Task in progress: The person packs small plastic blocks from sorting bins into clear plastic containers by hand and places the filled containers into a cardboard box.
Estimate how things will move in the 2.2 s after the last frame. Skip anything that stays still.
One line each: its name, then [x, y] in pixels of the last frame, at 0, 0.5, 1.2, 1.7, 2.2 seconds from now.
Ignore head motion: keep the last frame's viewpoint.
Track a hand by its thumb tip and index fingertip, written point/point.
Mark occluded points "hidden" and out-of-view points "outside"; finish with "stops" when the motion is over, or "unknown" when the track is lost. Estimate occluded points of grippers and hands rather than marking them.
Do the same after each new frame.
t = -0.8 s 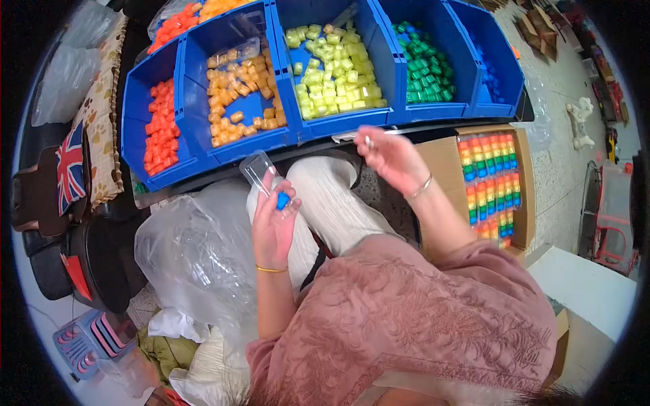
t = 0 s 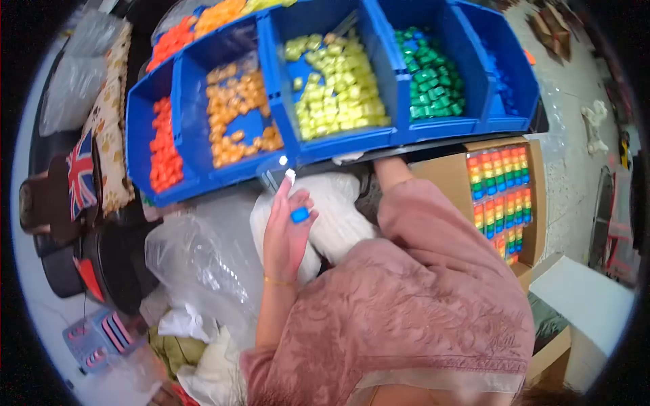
clear plastic container with a blue block: [285, 194] [313, 182] [298, 203] [306, 197] [316, 187]
left hand: [283, 199]/[292, 180] [320, 195]/[315, 167] [306, 214]/[302, 188] [314, 207]/[312, 183] [322, 200]/[321, 175]
right hand: [369, 127]/[370, 123] [381, 182]/[378, 173] [350, 140]/[355, 129] [353, 137]/[360, 123] [418, 168]/[419, 164]

